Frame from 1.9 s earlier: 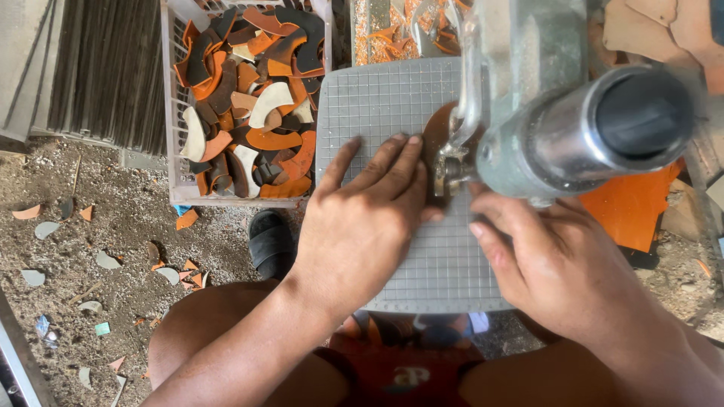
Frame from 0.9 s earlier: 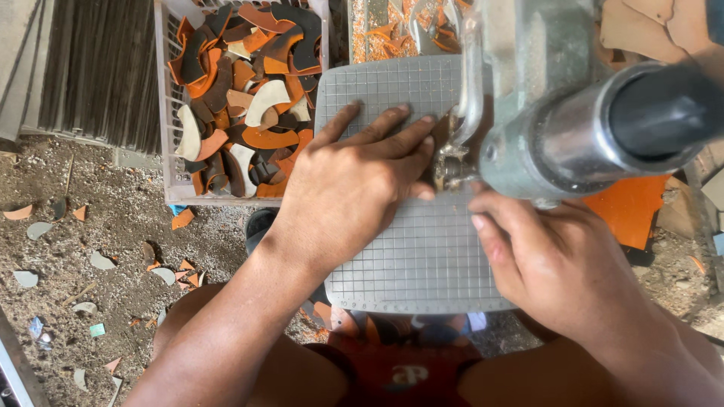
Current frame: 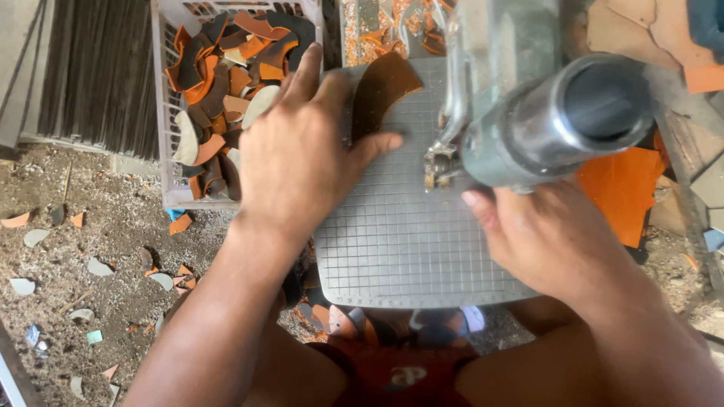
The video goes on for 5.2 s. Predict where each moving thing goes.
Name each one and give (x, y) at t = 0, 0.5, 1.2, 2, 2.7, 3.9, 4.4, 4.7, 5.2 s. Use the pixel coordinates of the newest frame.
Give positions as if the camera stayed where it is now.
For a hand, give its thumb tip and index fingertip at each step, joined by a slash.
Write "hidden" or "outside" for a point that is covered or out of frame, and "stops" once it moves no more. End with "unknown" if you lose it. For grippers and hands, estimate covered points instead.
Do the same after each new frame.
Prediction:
orange-brown curved leather piece: (380, 88) (235, 132) stops
left hand: (393, 140)/(340, 93) (248, 129)/(210, 107) (249, 161)/(221, 143) (418, 270)/(407, 236) (428, 260)/(411, 232) (413, 247)/(413, 214) (422, 253)/(412, 216) (431, 251)/(413, 216) (432, 250)/(411, 222)
right hand: (472, 195)/(485, 183) (546, 160)/(554, 147) (413, 297)/(400, 281) (482, 283)/(464, 242) (488, 292)/(474, 238) (508, 269)/(480, 242) (508, 264)/(482, 240) stops

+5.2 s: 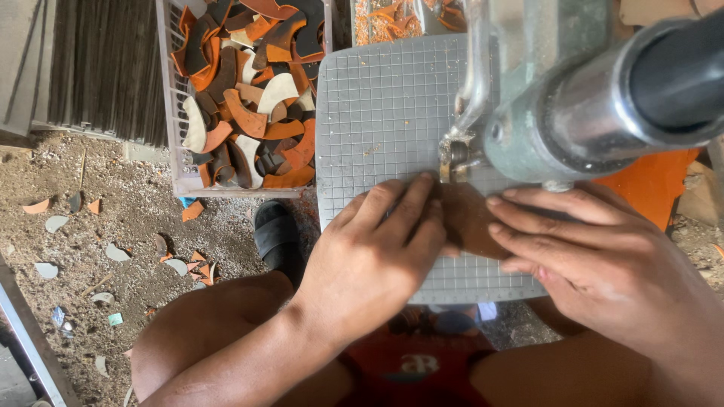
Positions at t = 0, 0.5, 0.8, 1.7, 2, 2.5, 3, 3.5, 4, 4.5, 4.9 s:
brown curved leather piece: (466, 217) (466, 216) (462, 209) (452, 202) (450, 198) (447, 191) (437, 175) (432, 172) (435, 162) (441, 151) (442, 139)
left hand: (447, 242)/(425, 212) (438, 237)/(423, 208) (435, 235)/(418, 205) (429, 220)/(411, 186) (426, 211)/(412, 175) (426, 199)/(416, 157) (419, 179)/(405, 131) (473, 242)/(416, 196) (467, 220)/(420, 191) (458, 213)/(415, 173) (449, 197)/(416, 156)
right hand: (525, 254)/(497, 230) (526, 255)/(500, 229) (509, 255)/(490, 226) (490, 250)/(473, 212) (481, 245)/(471, 208) (477, 237)/(469, 204) (455, 227)/(465, 192) (475, 213)/(481, 172) (477, 209)/(488, 174) (478, 203)/(492, 146) (473, 197)/(489, 172)

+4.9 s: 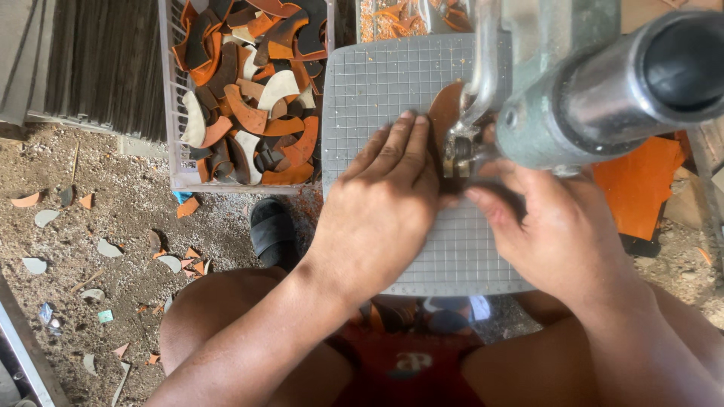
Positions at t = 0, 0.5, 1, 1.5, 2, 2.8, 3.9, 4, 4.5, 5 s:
brown curved leather piece: (447, 136) (453, 127) (457, 119) (457, 110) (431, 83) (209, 95) stops
left hand: (451, 193)/(420, 152) (439, 195)/(422, 154) (436, 184)/(434, 142) (438, 177)/(444, 122) (419, 129)/(424, 94) (216, 134)/(205, 96) (414, 250)/(400, 230) (436, 261)/(417, 230) (466, 263)/(427, 211) (475, 247)/(430, 214)
right hand: (474, 194)/(490, 169) (474, 196)/(482, 182) (473, 196)/(483, 172) (474, 188)/(483, 161) (471, 186)/(488, 161) (424, 244)/(434, 237) (524, 255)/(500, 240) (536, 252)/(508, 239) (500, 261)/(486, 225) (499, 258)/(497, 222)

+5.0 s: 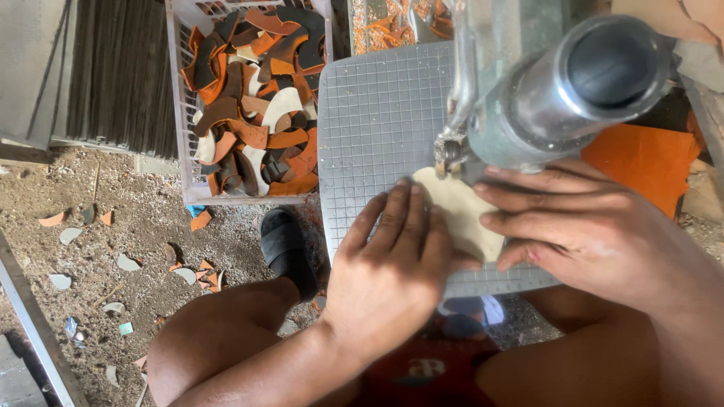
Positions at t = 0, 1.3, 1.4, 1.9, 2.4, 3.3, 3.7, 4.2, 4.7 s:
cream leather piece: (462, 213) (460, 207) (459, 206) (455, 202) (450, 196) (437, 188) (433, 174) (428, 173) (432, 166)
left hand: (472, 252)/(427, 220) (467, 241)/(426, 216) (469, 238)/(424, 216) (456, 236)/(421, 205) (438, 232)/(409, 196) (414, 217)/(424, 169) (398, 213)/(403, 206) (437, 228)/(410, 198) (423, 220)/(412, 185)
right hand: (499, 263)/(494, 227) (495, 253)/(488, 220) (497, 251)/(489, 218) (495, 242)/(482, 214) (478, 240)/(471, 217) (444, 236)/(458, 208) (436, 226)/(458, 198) (466, 223)/(456, 201) (461, 219)/(478, 203)

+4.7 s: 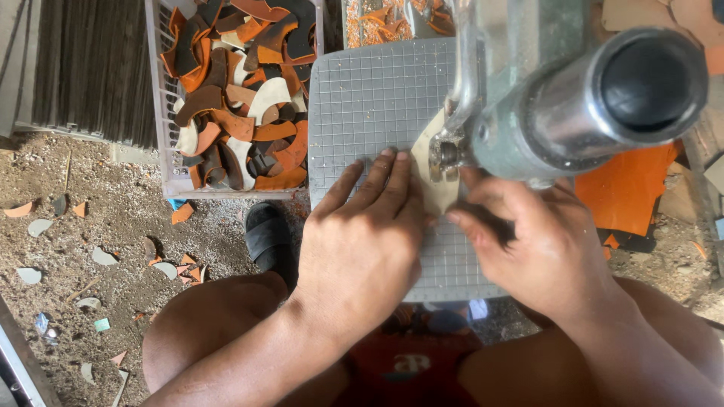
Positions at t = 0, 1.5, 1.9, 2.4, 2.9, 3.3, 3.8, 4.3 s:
cream leather piece: (433, 162) (441, 124) (442, 116) (405, 89) (194, 109) stops
left hand: (421, 216)/(409, 181) (402, 164)/(413, 169) (398, 158)/(416, 163) (385, 142)/(370, 120) (251, 97)/(174, 50) (220, 135)/(202, 98) (248, 152)/(216, 123) (406, 272)/(401, 251)
right hand: (457, 216)/(475, 200) (464, 192)/(485, 166) (457, 188)/(476, 167) (452, 189)/(483, 154) (608, 122)/(617, 108) (498, 231)/(503, 218) (472, 322)/(459, 307) (465, 250)/(441, 245)

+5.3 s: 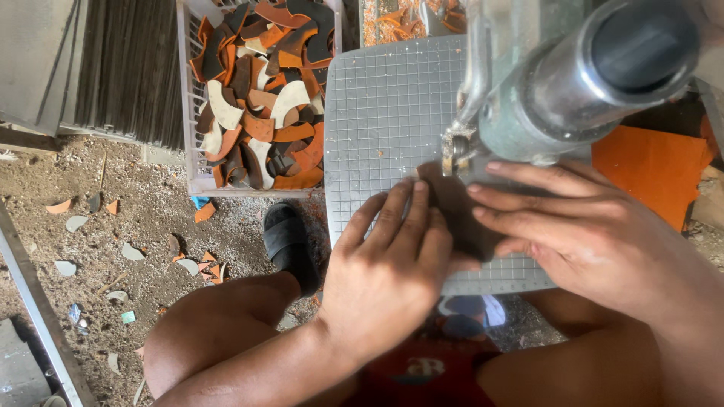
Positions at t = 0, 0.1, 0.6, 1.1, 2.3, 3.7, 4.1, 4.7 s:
dark brown leather piece: (458, 213) (460, 212) (465, 210) (468, 202) (463, 198) (467, 193) (472, 197) (456, 191)
left hand: (472, 258)/(427, 218) (475, 255)/(429, 217) (481, 247)/(434, 217) (485, 234)/(444, 226) (461, 238)/(422, 192) (464, 237)/(425, 192) (467, 244)/(429, 200) (491, 248)/(428, 203)
right hand: (502, 248)/(484, 222) (502, 246)/(484, 219) (513, 240)/(488, 216) (519, 237)/(498, 213) (710, 259)/(710, 212) unknown

